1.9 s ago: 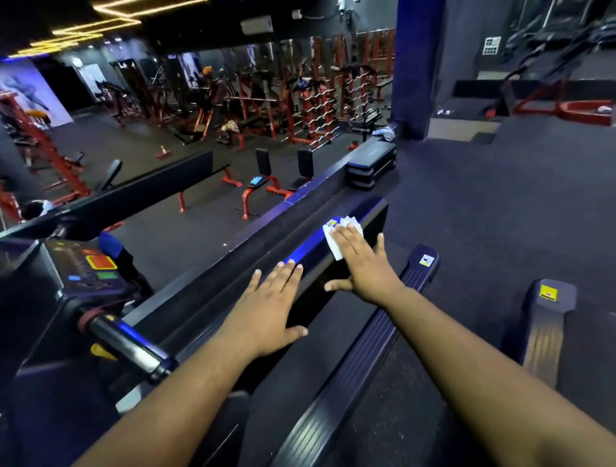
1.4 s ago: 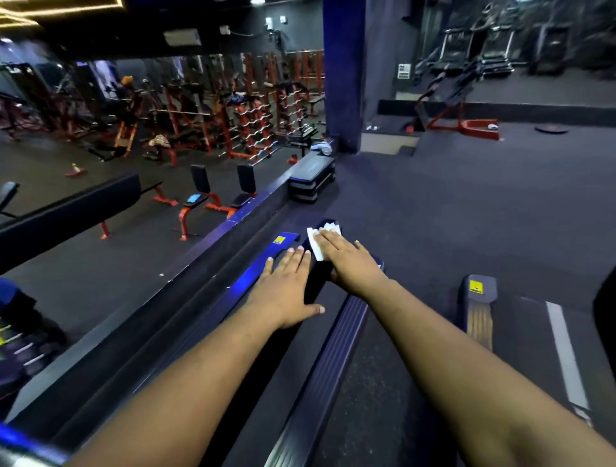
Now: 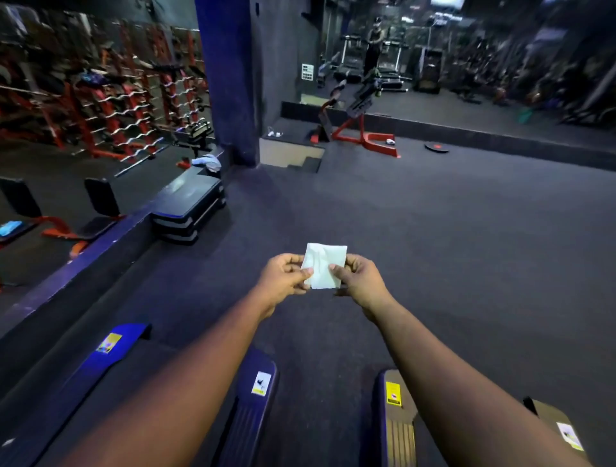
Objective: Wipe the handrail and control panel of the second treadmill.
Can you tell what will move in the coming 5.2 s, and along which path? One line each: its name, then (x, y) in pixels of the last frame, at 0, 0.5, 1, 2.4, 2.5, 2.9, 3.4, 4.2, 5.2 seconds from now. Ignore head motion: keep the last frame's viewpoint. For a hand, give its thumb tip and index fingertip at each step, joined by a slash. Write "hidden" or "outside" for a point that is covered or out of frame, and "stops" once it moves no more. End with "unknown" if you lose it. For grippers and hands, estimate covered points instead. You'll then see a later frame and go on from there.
white folded wipe: (323, 266) (321, 193) (279, 160) (94, 264) (91, 277) outside outside hidden hidden
left hand: (311, 271)/(307, 265) (319, 189)/(318, 192) (273, 161)/(271, 165) (103, 268)/(106, 270) (101, 281)/(106, 286) (9, 379)/(17, 373) outside unknown
right hand: (331, 267)/(328, 268) (329, 191)/(328, 196) (285, 154)/(283, 157) (82, 261)/(81, 258) (85, 271)/(80, 276) outside outside unknown

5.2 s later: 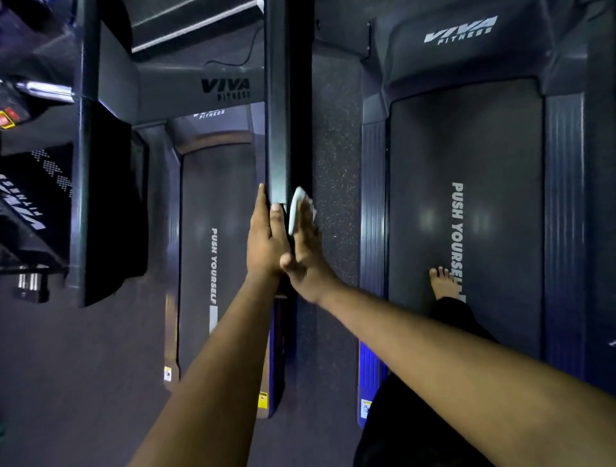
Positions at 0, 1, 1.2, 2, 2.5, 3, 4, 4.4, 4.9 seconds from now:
white folded wipe: (299, 208) (304, 186) (297, 216) (291, 194) (294, 215) (297, 232) (296, 167) (298, 167) (300, 156)
left hand: (276, 204)/(261, 184) (274, 205)/(260, 185) (276, 204)/(260, 183) (275, 206)/(259, 183) (276, 206)/(259, 183) (275, 206)/(259, 183) (282, 179)/(267, 149) (279, 153)/(266, 125) (281, 151)/(268, 125)
right hand: (277, 248)/(300, 204) (289, 205)/(308, 182) (282, 252)/(298, 213) (275, 240)/(293, 189) (276, 263)/(294, 210) (280, 285)/(295, 226) (275, 212)/(293, 166) (281, 213)/(295, 168) (284, 185)/(296, 156)

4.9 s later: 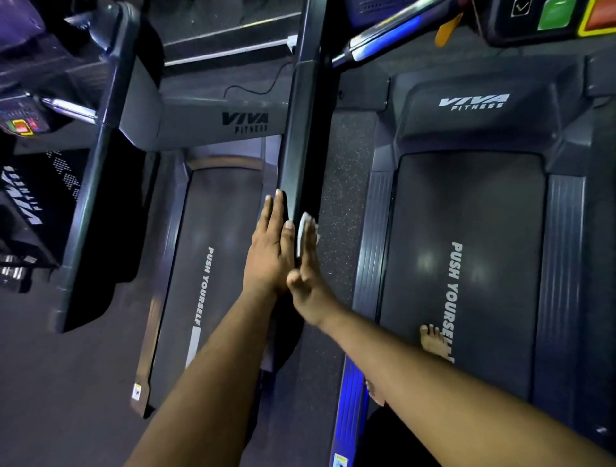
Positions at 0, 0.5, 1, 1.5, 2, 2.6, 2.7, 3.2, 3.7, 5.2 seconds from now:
white folded wipe: (305, 231) (305, 203) (301, 188) (305, 142) (313, 106) (317, 99) (317, 109) (318, 96) (332, 79) (316, 153)
left hand: (288, 221)/(278, 192) (288, 222)/(279, 192) (290, 221)/(279, 189) (295, 181)/(280, 155) (300, 144)/(287, 124) (303, 125)/(292, 101) (303, 129)/(292, 101) (303, 113)/(293, 90) (303, 116)/(292, 93) (286, 199)/(276, 176)
right hand: (285, 265)/(302, 225) (283, 228)/(305, 199) (279, 216)/(305, 178) (282, 168)/(307, 141) (291, 124)/(314, 111) (301, 115)/(317, 105) (302, 127)/(315, 116) (300, 124)/(315, 101) (320, 67)/(328, 93) (294, 167)/(318, 145)

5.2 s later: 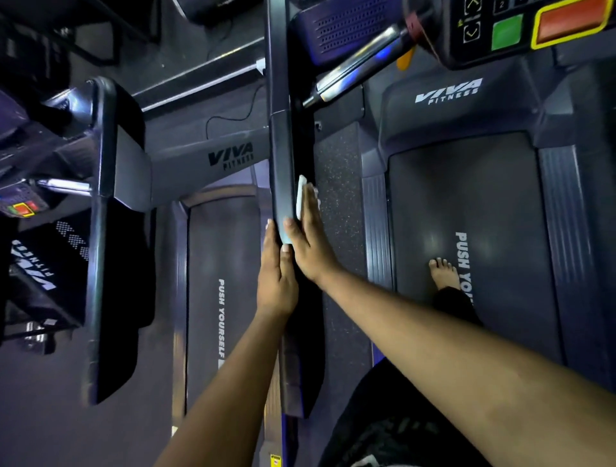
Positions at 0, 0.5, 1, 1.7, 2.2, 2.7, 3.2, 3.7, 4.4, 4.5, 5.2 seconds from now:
white folded wipe: (304, 195) (304, 217) (292, 231) (308, 228) (303, 246) (285, 261) (332, 358) (403, 270) (315, 49) (323, 70) (336, 90)
left hand: (285, 246)/(271, 223) (287, 269)/(272, 244) (286, 274)/(270, 248) (285, 275)/(271, 249) (285, 306)/(271, 282) (287, 363)/(272, 332) (322, 384)/(295, 347) (382, 277)/(379, 281) (318, 117)/(294, 71) stops
right hand: (286, 215)/(305, 187) (296, 238)/(306, 210) (286, 253)/(296, 220) (291, 245)/(308, 220) (290, 269)/(307, 235) (280, 290)/(272, 262) (325, 344)/(311, 345) (402, 257)/(394, 255) (335, 51)/(313, 36) (335, 75)/(317, 64) (337, 114)/(338, 73)

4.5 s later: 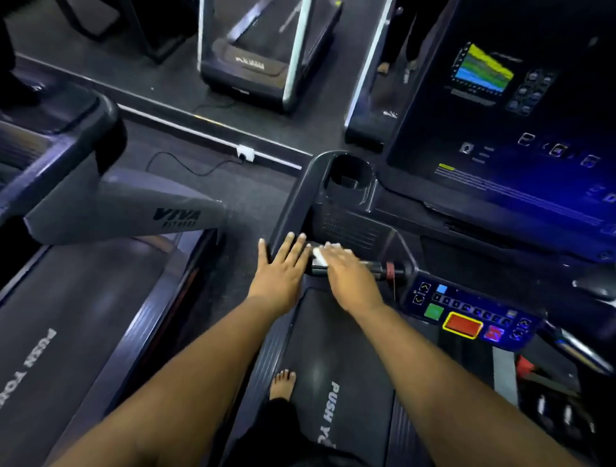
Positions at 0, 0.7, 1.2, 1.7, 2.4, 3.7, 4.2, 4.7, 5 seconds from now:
white folded wipe: (323, 255) (322, 268) (331, 264) (339, 262) (338, 266) (316, 269) (347, 268) (338, 285) (411, 279)
left hand: (302, 281)/(306, 241) (303, 280)/(303, 240) (303, 281)/(303, 242) (305, 281)/(303, 242) (304, 281)/(303, 243) (301, 287)/(302, 241) (303, 288)/(303, 241) (307, 296)/(316, 251) (355, 300)/(364, 255)
right hand: (330, 266)/(321, 247) (315, 286)/(328, 258) (319, 283)/(338, 259) (323, 271)/(347, 262) (329, 285)/(344, 257) (313, 290)/(318, 253) (352, 282)/(344, 257) (350, 294)/(325, 275) (422, 294)/(411, 265)

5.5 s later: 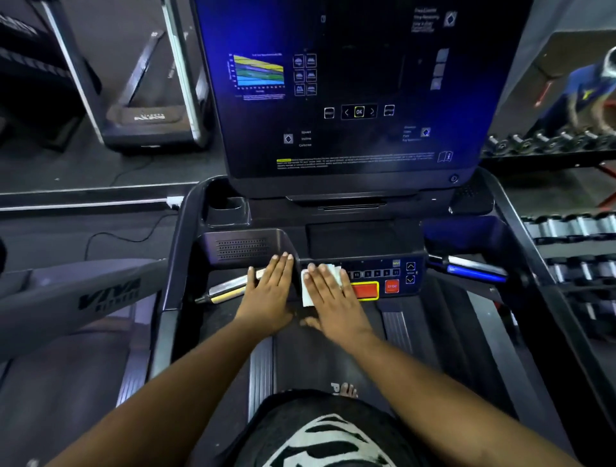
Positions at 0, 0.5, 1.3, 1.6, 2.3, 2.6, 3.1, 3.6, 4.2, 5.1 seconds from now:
white folded wipe: (320, 283) (316, 287) (358, 262) (349, 262) (394, 266) (357, 268) (399, 262) (404, 280) (384, 278) (322, 261)
left hand: (299, 307)/(285, 255) (294, 315)/(285, 255) (301, 305)/(296, 251) (314, 305)/(299, 247) (316, 303)/(282, 247) (316, 306)/(293, 249) (319, 304)/(298, 248) (317, 303)/(298, 247) (317, 302)/(297, 248) (307, 295)/(282, 240)
right hand: (305, 321)/(312, 271) (302, 329)/(307, 275) (329, 294)/(353, 247) (355, 280)/(342, 245) (357, 304)/(384, 257) (337, 316)/(350, 260) (369, 303)/(390, 254) (367, 317)/(394, 271) (343, 323)/(372, 272) (296, 308)/(308, 247)

